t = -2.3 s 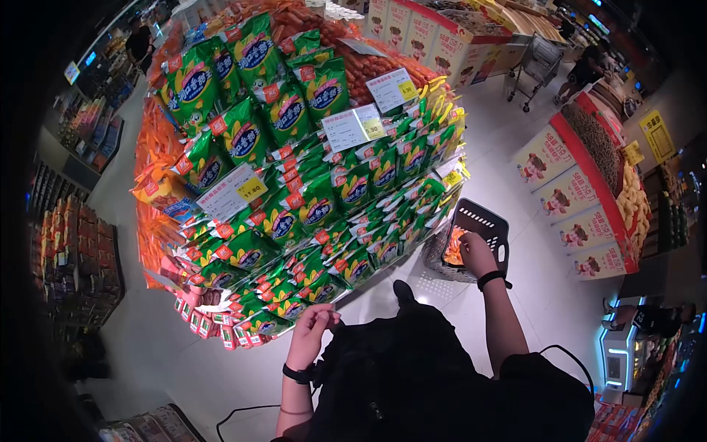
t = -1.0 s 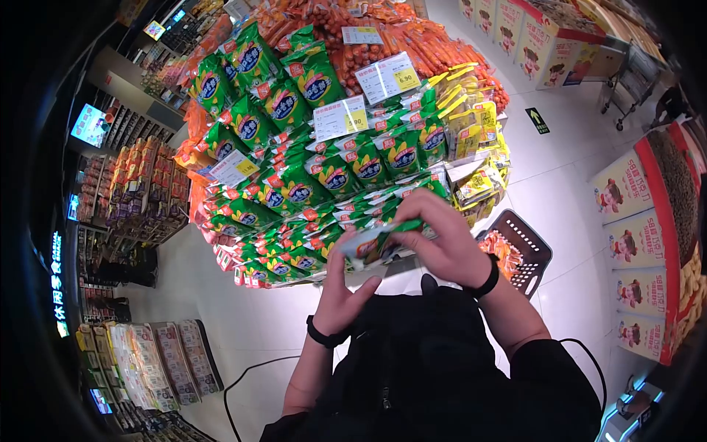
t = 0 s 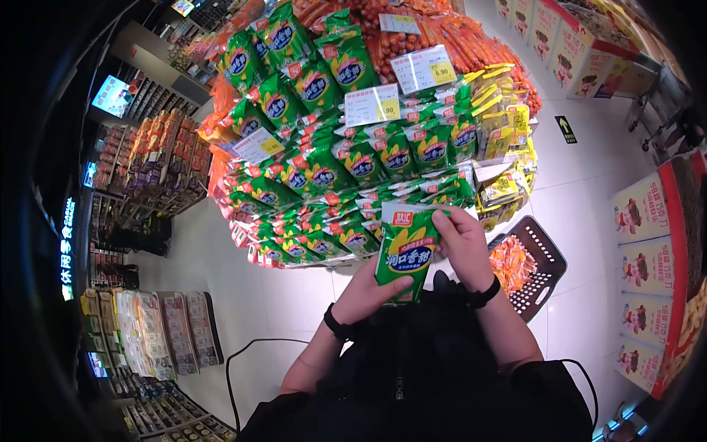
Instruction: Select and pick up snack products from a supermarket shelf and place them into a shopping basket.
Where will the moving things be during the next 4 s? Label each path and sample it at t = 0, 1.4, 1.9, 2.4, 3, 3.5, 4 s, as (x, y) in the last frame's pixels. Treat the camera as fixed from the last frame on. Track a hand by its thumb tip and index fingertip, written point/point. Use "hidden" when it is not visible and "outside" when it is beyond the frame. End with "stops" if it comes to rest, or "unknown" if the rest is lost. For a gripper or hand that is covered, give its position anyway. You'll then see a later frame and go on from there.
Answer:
green corn sausage pack: (407, 254) (464, 148) (470, 143) stops
green corn sausage pack: (361, 165) (361, 165) (361, 165) (361, 165) (361, 165) (360, 166) (301, 212)
left hand: (411, 279)/(410, 253) (385, 279)/(393, 270) (381, 278)/(389, 270) (376, 280)/(383, 270) (337, 276)/(345, 267) (289, 257)/(300, 250) (268, 240)/(262, 206)
right hand: (437, 214)/(426, 216) (465, 149)/(466, 137) (477, 142)/(487, 142) (403, 272)/(399, 268) (350, 182)/(345, 171) (340, 157)/(339, 157) (270, 209)/(265, 205)

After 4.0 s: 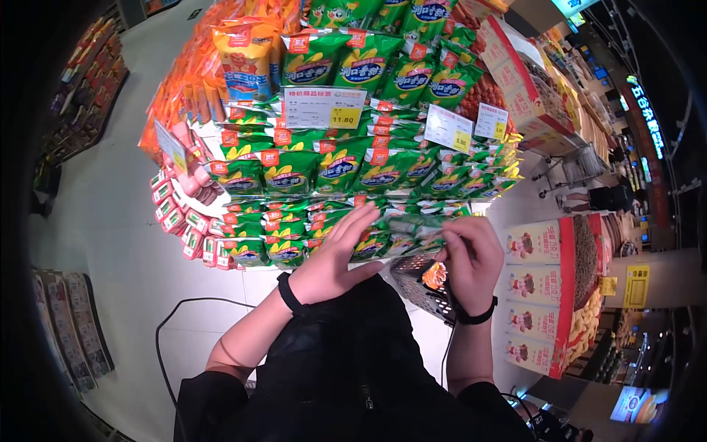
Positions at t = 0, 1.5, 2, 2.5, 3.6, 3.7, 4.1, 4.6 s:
green corn sausage pack: (418, 230) (372, 265) (378, 267) (408, 263) (421, 183) (421, 182) (418, 181) (408, 182)
left hand: (381, 263)/(379, 214) (361, 236)/(370, 238) (371, 247)/(381, 239) (396, 248)/(402, 241) (385, 256)/(386, 234) (370, 258)/(371, 236) (334, 260)/(341, 245) (306, 258)/(316, 247)
right hand: (450, 234)/(447, 228) (398, 239)/(392, 246) (406, 246)/(398, 247) (427, 251)/(421, 258) (425, 184)/(428, 179) (425, 184)/(429, 183) (430, 174)/(426, 195) (344, 196)/(347, 184)

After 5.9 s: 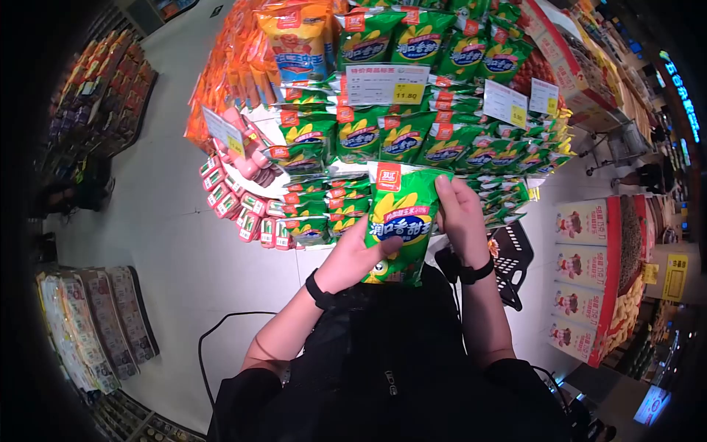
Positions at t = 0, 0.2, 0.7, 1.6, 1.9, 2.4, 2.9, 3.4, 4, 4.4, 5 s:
large green corn sausage pack: (400, 224) (392, 225) (373, 237) (366, 145) (357, 152) stops
green corn sausage pack: hidden hidden hidden hidden hidden hidden hidden (507, 220) (507, 220) (509, 221) (543, 280)
left hand: (401, 242)/(398, 220) (394, 239)/(390, 218) (364, 226)/(367, 212) (331, 229)/(321, 207) (329, 250)/(330, 233) (344, 251)/(348, 239) (417, 256)/(421, 248) (511, 275)/(508, 267) (532, 287)/(529, 279) (522, 298)/(518, 290) (544, 290)/(537, 272)
right hand: (437, 177)/(426, 189) (418, 196)/(410, 199) (387, 209)/(384, 211) (390, 137)/(383, 136) (373, 143)/(372, 143) (396, 244)/(394, 242) (460, 276)/(459, 273) (507, 294)/(506, 290) (526, 260)/(530, 254) (513, 228)/(519, 215) (552, 279)/(549, 261)

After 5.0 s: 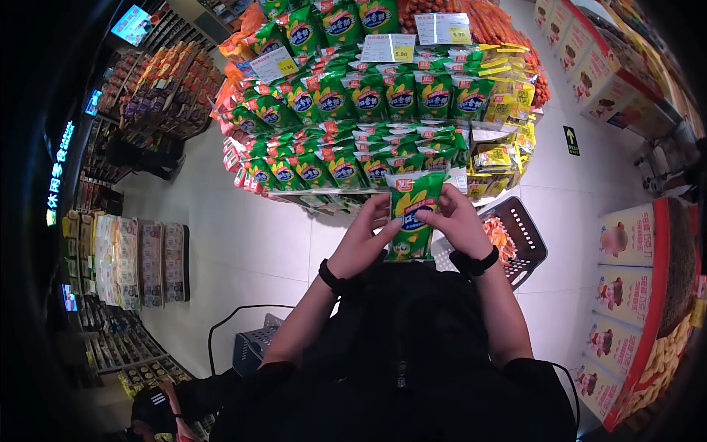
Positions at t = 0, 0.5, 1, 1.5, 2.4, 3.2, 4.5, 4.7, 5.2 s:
green corn sausage pack: (412, 215) (414, 244) (405, 252) (408, 250) (439, 171) (437, 174) hidden hidden hidden
green corn sausage pack: (345, 171) (345, 171) (345, 171) (345, 171) (345, 171) (345, 171) (310, 179) (313, 183) (306, 181)
left hand: (396, 222)/(394, 199) (399, 211)/(410, 218) (384, 214)/(402, 220) (384, 216)/(394, 220) (341, 216)/(350, 210) (348, 226)/(357, 223) (293, 186)/(301, 165) (291, 185)/(305, 174) (280, 169)/(300, 168)
right hand: (421, 213)/(422, 190) (421, 244)/(422, 223) (412, 241)/(414, 238) (415, 242)/(414, 235) (441, 175)/(451, 167) (408, 238)/(408, 234) (285, 164)/(282, 158) (302, 156)/(308, 150) (289, 173)/(294, 173)

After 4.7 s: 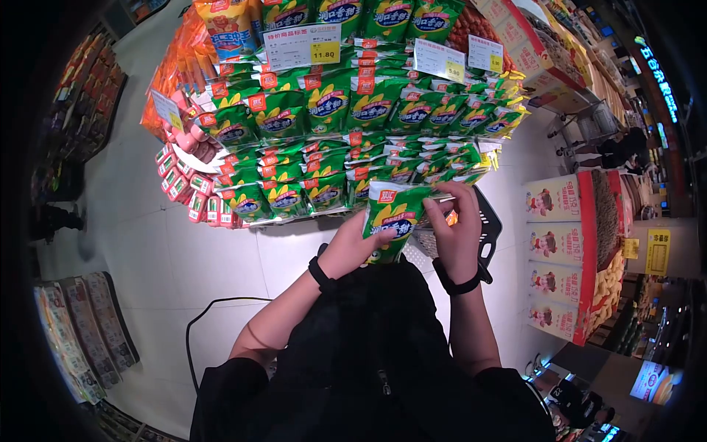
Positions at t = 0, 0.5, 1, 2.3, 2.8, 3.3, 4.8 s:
green corn sausage pack: (393, 221) (381, 218) (385, 226) (396, 210) (402, 190) (409, 183) hidden
left hand: (395, 233)/(392, 213) (375, 213)/(385, 207) (376, 213)/(394, 214) (355, 242)/(357, 225) (345, 246)/(350, 239) (356, 241)/(362, 237) (489, 238)/(485, 235)
right hand: (431, 202)/(436, 194) (396, 219)/(389, 216) (403, 214)/(396, 225) (416, 212)/(417, 211) (416, 188)/(418, 184) (403, 197)/(403, 184) (483, 256)/(480, 253)

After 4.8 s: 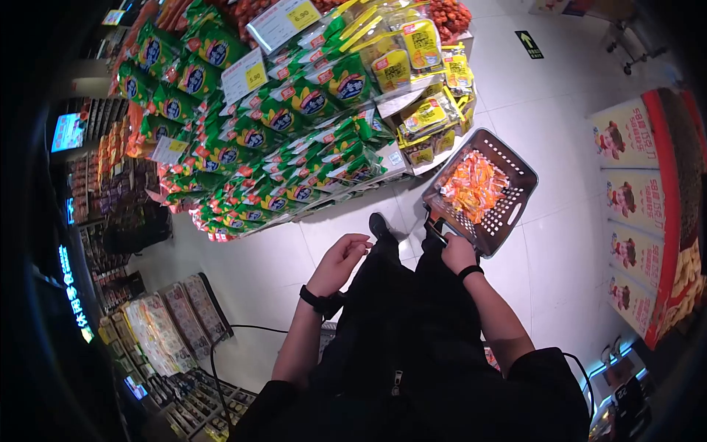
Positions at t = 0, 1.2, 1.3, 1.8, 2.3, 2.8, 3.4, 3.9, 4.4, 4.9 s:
green corn sausage pack: (358, 169) (332, 177) (333, 180) (267, 206) (253, 246) (311, 265) (328, 266) (310, 194) (304, 191) (295, 185)
left hand: (362, 247)/(369, 240) (282, 236)/(287, 228) (279, 237)/(285, 229) (271, 234)/(274, 211) (281, 213)/(295, 196) (322, 221)/(337, 207) (345, 257)/(357, 248) (290, 261)/(310, 257) (251, 264)/(263, 257) (239, 248)/(247, 243)
right hand: (448, 247)/(446, 242) (357, 177)/(364, 158) (361, 179)/(365, 164) (333, 196)/(328, 185) (323, 233)/(327, 207) (359, 251)/(368, 235) (376, 260)/(372, 241) (369, 180)/(366, 166) (363, 175)/(370, 163) (385, 184)/(392, 166)

